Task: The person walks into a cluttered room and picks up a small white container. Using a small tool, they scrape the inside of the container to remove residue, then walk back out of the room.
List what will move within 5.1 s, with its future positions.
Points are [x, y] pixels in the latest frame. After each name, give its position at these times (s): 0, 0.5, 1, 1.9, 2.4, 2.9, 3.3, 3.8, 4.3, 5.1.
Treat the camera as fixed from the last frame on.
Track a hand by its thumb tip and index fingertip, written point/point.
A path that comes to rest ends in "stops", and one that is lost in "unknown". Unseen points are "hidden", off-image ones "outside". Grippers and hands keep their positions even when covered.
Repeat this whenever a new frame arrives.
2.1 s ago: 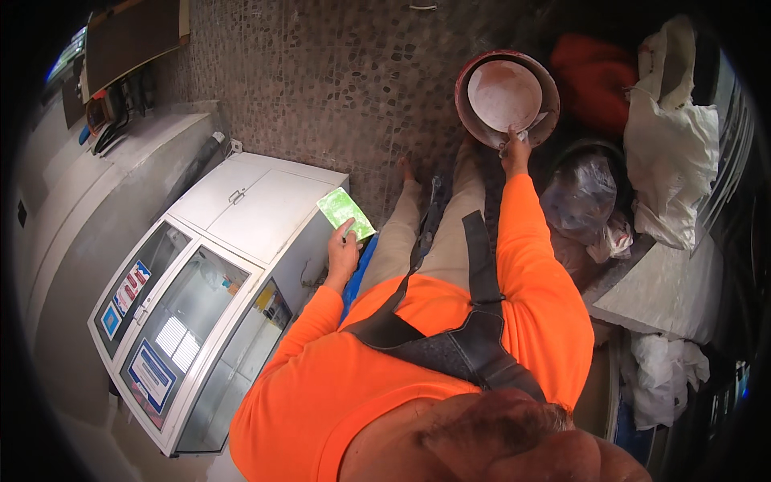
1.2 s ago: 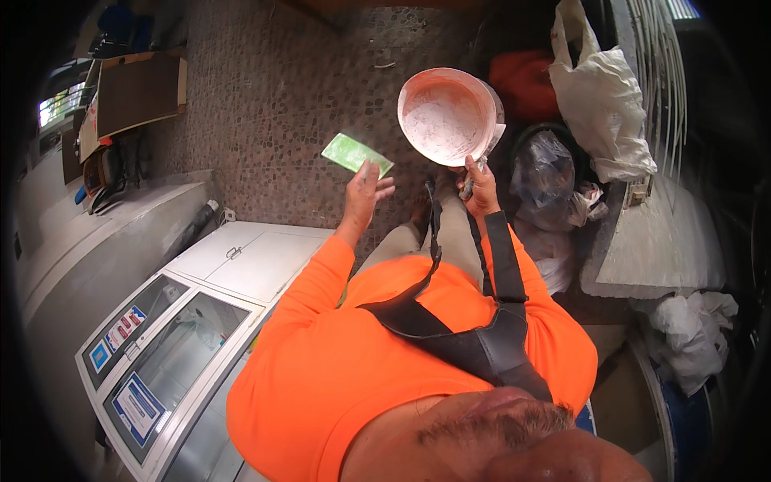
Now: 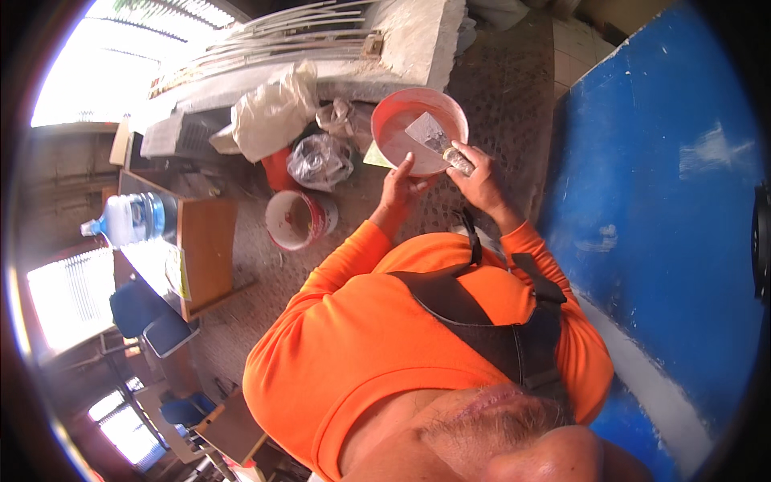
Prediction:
pink plastic mixing container: [419, 130] [503, 61] [515, 15] outside outside outside [667, 11] [697, 42] hidden hidden
metal putty knife: [438, 142] [510, 91] [528, 37] outside outside outside [664, 9] hidden [721, 117] [728, 169]
flat green packet: [376, 155] [460, 77] [477, 22] outside outside outside outside [686, 25] hidden hidden
left hand: [410, 155]/[424, 153] [492, 81]/[501, 89] [512, 32]/[515, 34] outside outside outside [660, 4]/[660, 9] [690, 34]/[690, 38] unknown
right hand: [453, 168]/[457, 143] [518, 116]/[523, 96] [532, 53]/[536, 36] [594, 2]/outside outside outside [663, 9]/[664, 12] [707, 56]/[708, 61] [718, 111]/[716, 111] [726, 163]/[724, 162]

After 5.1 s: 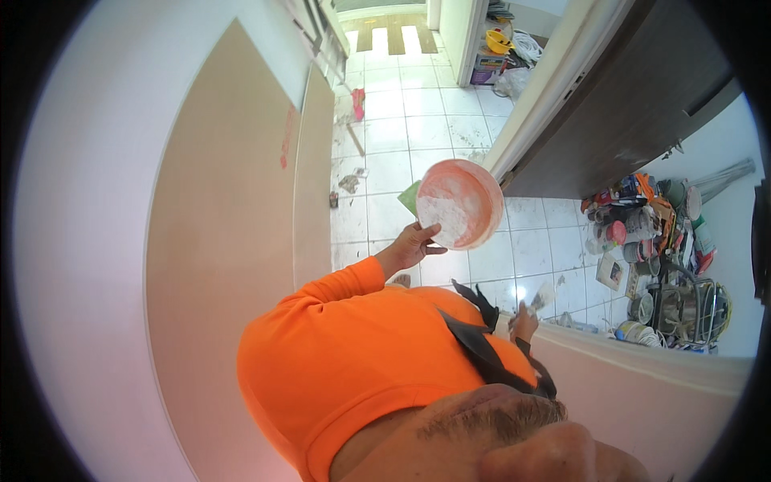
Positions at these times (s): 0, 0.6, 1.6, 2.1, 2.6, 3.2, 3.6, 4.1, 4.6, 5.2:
pink plastic mixing container: [459, 204] [563, 192] [653, 202] [666, 202] [664, 201] [662, 189] [658, 192] [652, 197] stops
metal putty knife: [536, 302] [559, 289] [607, 337] [646, 307] [659, 260] [645, 226] [642, 228] [637, 229] [637, 232] [645, 230]
flat green packet: [410, 198] [537, 163] hidden hidden hidden hidden hidden hidden hidden hidden
left hand: [436, 225]/[443, 221] [544, 192]/[543, 194] [646, 197]/[643, 200] [664, 205]/[658, 206] [663, 205]/[656, 202] [670, 196]/[657, 191] unknown
right hand: [522, 302]/[521, 308] [550, 288]/[549, 294] [605, 332]/[600, 343] [646, 306]/[645, 311] [659, 262]/[658, 267] [644, 229]/[643, 234] [641, 230]/[642, 234] [636, 232]/[637, 235] [636, 232]/[636, 237] [646, 233]/[646, 234]

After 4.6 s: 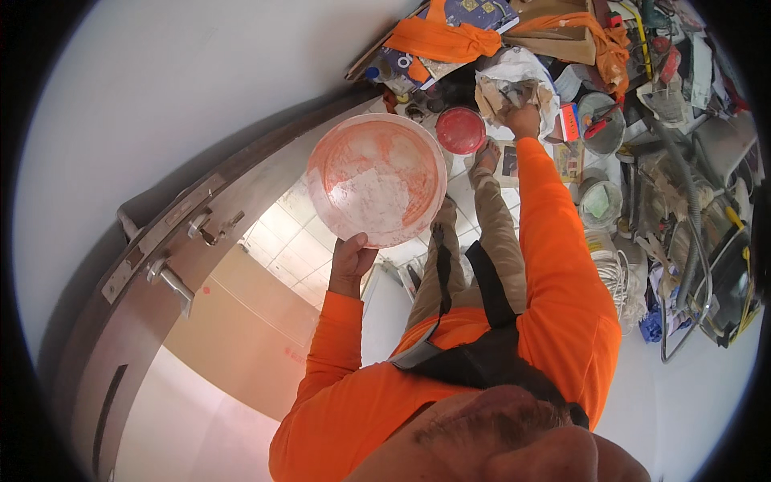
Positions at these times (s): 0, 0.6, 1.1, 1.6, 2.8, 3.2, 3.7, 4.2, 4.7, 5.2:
pink plastic mixing container: [377, 180] [397, 175] [418, 161] [426, 159] [408, 199] [386, 194] [379, 194] [383, 187] [387, 189] [396, 184]
metal putty knife: [516, 99] [521, 106] [522, 107] [528, 131] [490, 188] [535, 119] [518, 95] [511, 93] [512, 90] [522, 100]
flat green packet: hidden hidden hidden [354, 172] [340, 221] hidden hidden hidden hidden hidden
left hand: [363, 237]/[365, 198] [380, 232]/[376, 191] [399, 209]/[402, 178] [410, 211]/[418, 176] [397, 251]/[411, 217] [379, 251]/[388, 210] [372, 256]/[366, 215] [373, 250]/[372, 210] [377, 250]/[376, 210] [384, 245]/[377, 200]
right hand: [507, 107]/[519, 108] [521, 118]/[531, 109] [531, 131]/[537, 115] [548, 184]/[560, 156] [532, 228]/[524, 213] [549, 162]/[561, 137] [518, 114]/[520, 110] [504, 106]/[517, 106] [508, 101]/[515, 97] [520, 111]/[530, 105]

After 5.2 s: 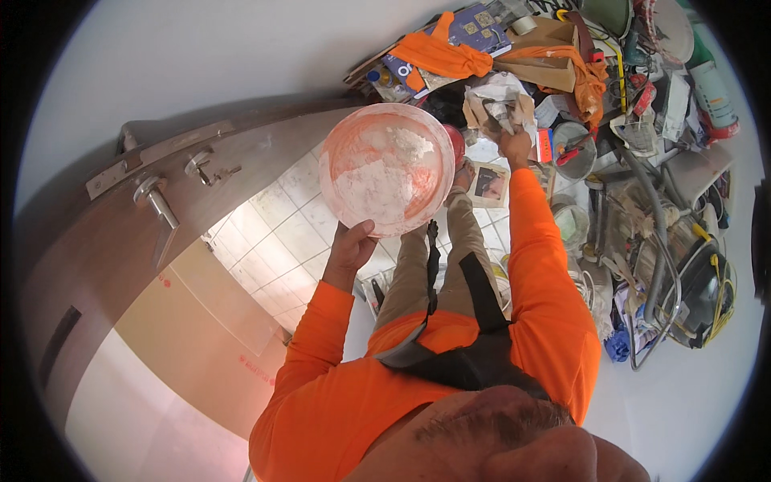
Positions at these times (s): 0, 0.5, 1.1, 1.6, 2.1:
pink plastic mixing container: [387, 170] [393, 169] [416, 170] [403, 190] [386, 206]
metal putty knife: [504, 120] [504, 121] [504, 137] [481, 192] [463, 221]
flat green packet: hidden hidden [341, 180] [323, 208] [311, 223]
left hand: [370, 224]/[365, 186] [375, 218]/[376, 187] [394, 218]/[406, 190] [383, 243]/[398, 209] [368, 256]/[388, 221]
right hand: [501, 130]/[511, 126] [508, 139]/[514, 130] [525, 188]/[537, 163] [512, 217]/[507, 200] [509, 249]/[492, 236]

